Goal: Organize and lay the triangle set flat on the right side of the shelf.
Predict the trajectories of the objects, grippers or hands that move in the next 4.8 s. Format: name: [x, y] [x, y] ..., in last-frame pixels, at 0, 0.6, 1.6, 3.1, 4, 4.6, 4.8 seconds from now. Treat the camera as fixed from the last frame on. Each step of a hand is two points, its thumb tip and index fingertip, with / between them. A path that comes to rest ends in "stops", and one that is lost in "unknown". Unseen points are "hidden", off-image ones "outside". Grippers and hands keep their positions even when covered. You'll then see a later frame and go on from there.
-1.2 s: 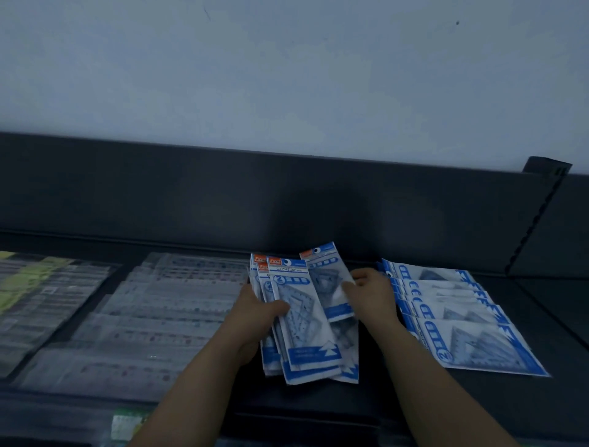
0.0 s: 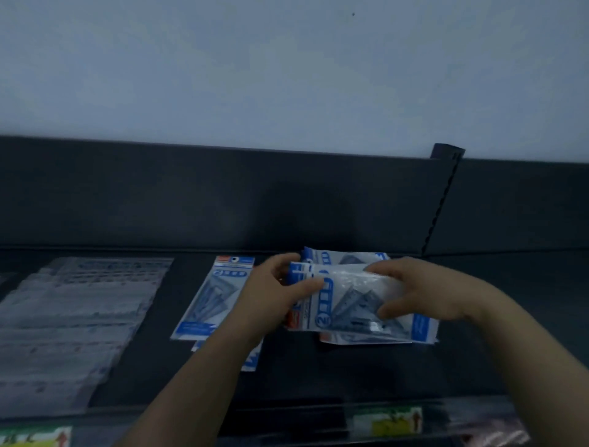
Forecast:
thick bunch of blue-and-white triangle set packets: [361, 302] [401, 332] [400, 361] [395, 372] stops
small bunch of blue-and-white triangle set packets: [214, 302] [214, 302] [214, 302] [230, 303] [240, 301] [366, 323] [398, 350]
left hand: [324, 279]/[302, 252] [348, 306]/[340, 284] [365, 320]/[329, 295] [214, 301]/[207, 285] [206, 298]/[199, 268] [326, 315]/[315, 276] [370, 344]/[346, 307]
right hand: [376, 318]/[357, 292] [402, 332]/[383, 285] [400, 328]/[410, 288] [259, 304]/[260, 291] [255, 297]/[255, 292] [392, 322]/[386, 317] [421, 347]/[409, 333]

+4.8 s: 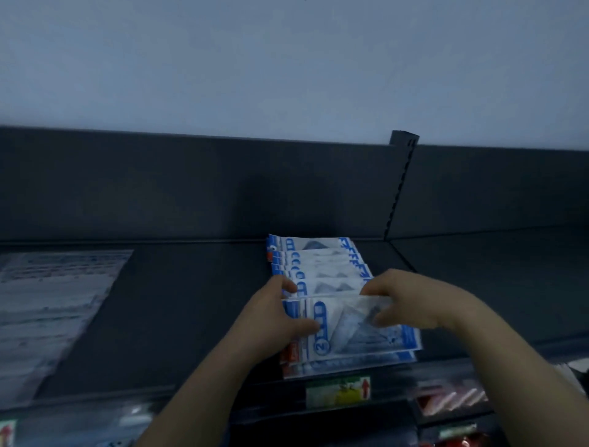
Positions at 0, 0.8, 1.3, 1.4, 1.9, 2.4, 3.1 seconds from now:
small bunch of blue-and-white triangle set packets: [350, 326] [359, 338] stops
overlapping row of triangle set packets: [318, 265] [318, 265] [318, 265] [318, 265] [324, 266] [326, 265] [331, 263]
left hand: [322, 321]/[301, 289] [324, 319]/[293, 279] [322, 300]/[303, 275] [314, 290]/[293, 268] [295, 250]/[263, 235] [299, 255]/[281, 239] [332, 299]/[321, 275]
right hand: [370, 321]/[360, 310] [362, 318]/[359, 271] [365, 294]/[363, 294] [367, 281]/[363, 279] [358, 245]/[367, 239] [357, 248]/[353, 237] [353, 299]/[348, 271]

